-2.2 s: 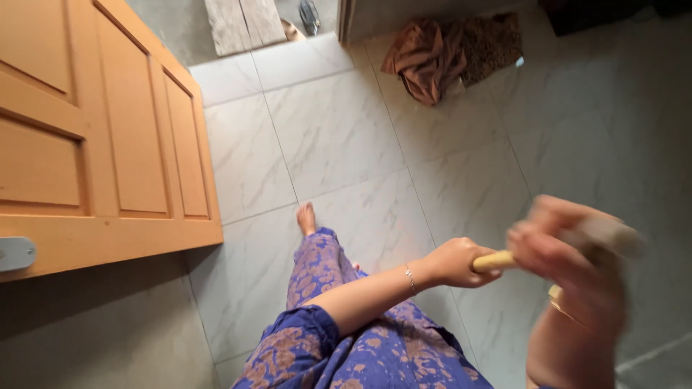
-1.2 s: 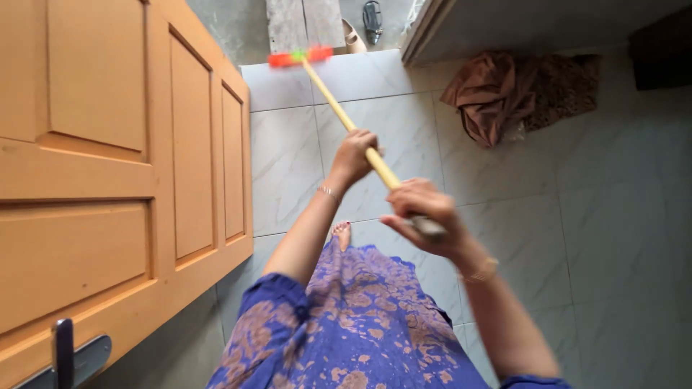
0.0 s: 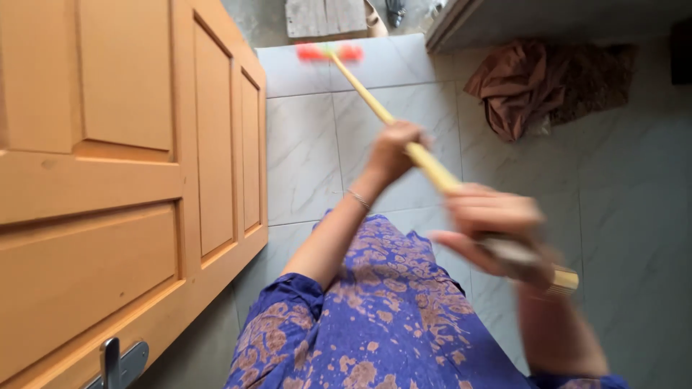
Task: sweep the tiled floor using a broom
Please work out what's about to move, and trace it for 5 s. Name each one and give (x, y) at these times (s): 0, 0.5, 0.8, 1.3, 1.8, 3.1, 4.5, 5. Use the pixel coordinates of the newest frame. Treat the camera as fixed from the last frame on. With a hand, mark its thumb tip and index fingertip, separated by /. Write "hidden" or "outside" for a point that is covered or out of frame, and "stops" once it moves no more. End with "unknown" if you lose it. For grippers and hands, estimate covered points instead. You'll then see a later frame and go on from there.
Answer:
broom with yellow handle and red head: (411, 149) (534, 247) (527, 189) (486, 131) (556, 263) (540, 310) outside (485, 342)
left hand: (424, 145)/(421, 145) (544, 267)/(531, 261) (519, 204)/(525, 201) (472, 135)/(478, 132) (559, 280)/(557, 275) (500, 255)/(528, 287) outside (455, 315)/(453, 309)
right hand: (435, 238)/(473, 241) (575, 207)/(590, 227) (665, 251)/(663, 249) (571, 213)/(561, 221) (678, 245)/(668, 275) (544, 272)/(560, 292) outside outside

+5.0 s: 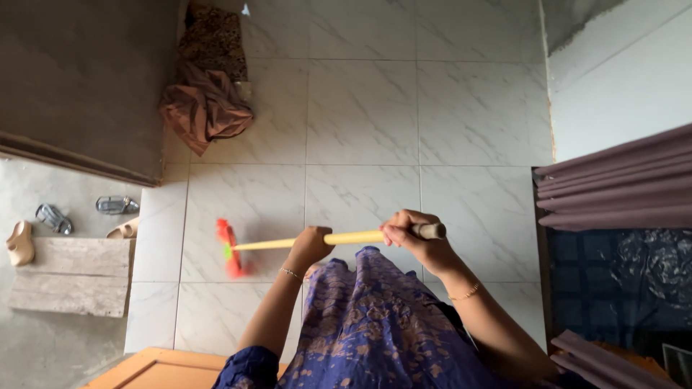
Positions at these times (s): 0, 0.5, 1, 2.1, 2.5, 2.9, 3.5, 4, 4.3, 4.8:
broom with yellow handle and red head: (327, 240) (473, 234) (446, 227) (466, 133) (394, 165) (557, 77) (491, 89) (625, 35) (611, 27) (484, 82)
left hand: (338, 237)/(334, 238) (488, 234)/(469, 234) (443, 235)/(443, 228) (464, 155)/(458, 157) (394, 182)/(389, 181) (545, 109)/(537, 111) (474, 114)/(471, 116) (589, 75)/(575, 76) (581, 67)/(571, 67) (458, 112)/(454, 116)
right hand: (392, 228)/(407, 241) (519, 320)/(539, 331) (564, 231)/(567, 259) (553, 82)/(559, 96) (480, 101)/(492, 115) outside outside/(615, 16) outside outside outside/(599, 10)

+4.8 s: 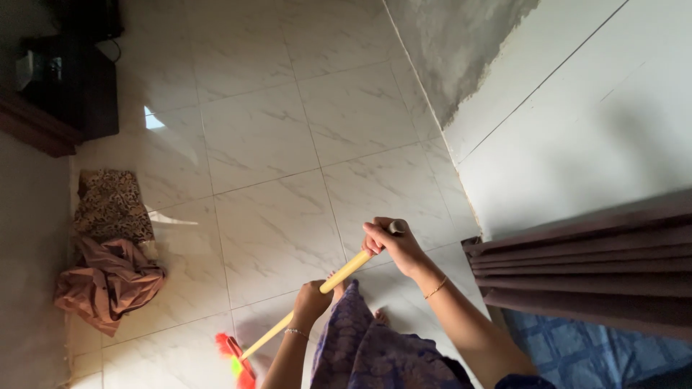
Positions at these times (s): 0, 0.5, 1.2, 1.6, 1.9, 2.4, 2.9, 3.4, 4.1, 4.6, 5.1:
broom with yellow handle and red head: (323, 289) (356, 190) (294, 200) (355, 141) (395, 82) (357, 137) (422, 86) (424, 65) (383, 34) outside (326, 87)
left hand: (330, 286)/(328, 288) (381, 200)/(376, 198) (316, 214)/(314, 215) (371, 157)/(367, 159) (412, 108)/(408, 107) (362, 159)/(360, 160) (427, 113)/(421, 113) (428, 87)/(422, 89) (394, 72)/(390, 72) (395, 33)/(392, 35) (334, 119)/(333, 121)
right hand: (366, 223)/(383, 241) (347, 167)/(382, 177) (300, 146)/(326, 153) (410, 35)/(426, 59) (377, 84)/(387, 85) (390, 38)/(409, 55) outside (469, 4)/(478, 13) outside outside outside/(363, 4)

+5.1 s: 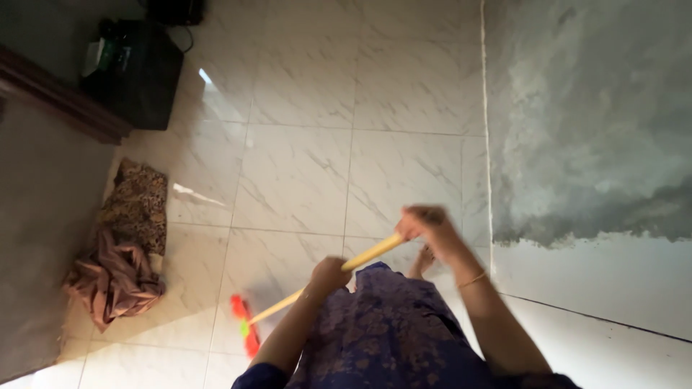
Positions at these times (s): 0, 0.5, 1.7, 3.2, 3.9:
broom with yellow handle and red head: (344, 267) (452, 189) (528, 119) (493, 22) (441, 34)
left hand: (350, 271)/(350, 268) (466, 198)/(458, 196) (529, 135)/(511, 142) (492, 63)/(482, 69) (442, 68)/(440, 68)
right hand: (404, 208)/(414, 229) (453, 201)/(481, 204) (554, 145)/(592, 136) outside outside

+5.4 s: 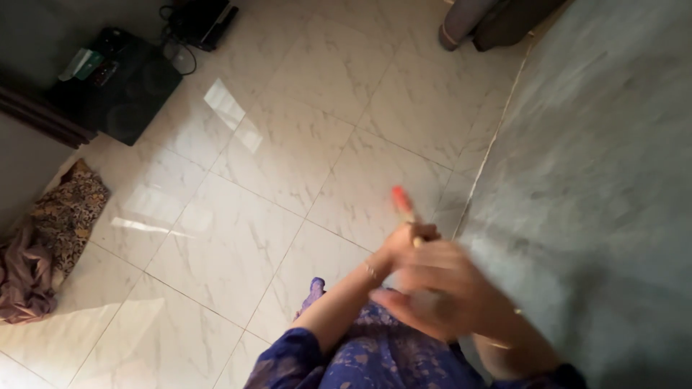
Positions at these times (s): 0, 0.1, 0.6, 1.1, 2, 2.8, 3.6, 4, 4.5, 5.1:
broom with yellow handle and red head: (417, 241) (419, 228) (350, 228) (402, 169) (289, 205) (415, 87) (451, 85) (497, 69) (402, 112) outside
left hand: (439, 251)/(436, 243) (440, 241)/(437, 233) (363, 232)/(359, 233) (418, 185)/(413, 181) (301, 217)/(300, 216) (423, 113)/(417, 119) (462, 111)/(454, 111) (508, 94)/(501, 93) (403, 137)/(399, 139) (470, 45)/(468, 45)
right hand: (390, 292)/(411, 288) (374, 278)/(393, 275) (423, 171)/(430, 198) (526, 98)/(529, 125) (329, 154)/(335, 162) (405, 46)/(422, 44) outside (500, 24)/(512, 21) (473, 41)/(485, 55) outside

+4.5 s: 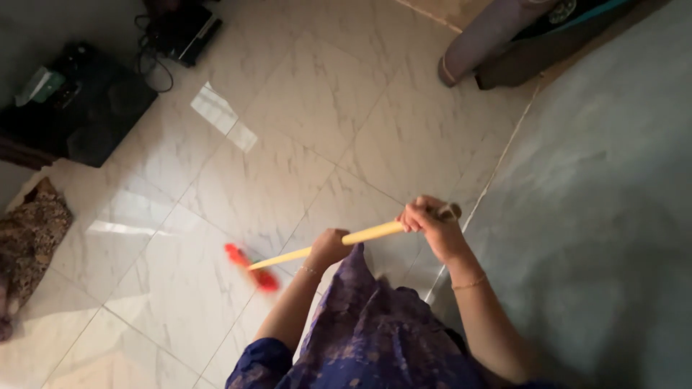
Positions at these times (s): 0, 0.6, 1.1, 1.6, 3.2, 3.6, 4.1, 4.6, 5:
broom with yellow handle and red head: (344, 240) (407, 146) (349, 148) (386, 100) (499, 13) (417, 42) outside outside (337, 35)
left hand: (356, 241)/(353, 241) (428, 170)/(428, 167) (370, 168)/(368, 167) (408, 121)/(400, 121) (470, 45)/(477, 48) (421, 77)/(418, 76) (424, 31)/(418, 25) (438, 10)/(438, 5) (344, 64)/(341, 66)
right hand: (414, 207)/(427, 224) (366, 152)/(382, 154) (388, 73)/(409, 92) (458, 3)/(478, 18) outside outside outside outside outside

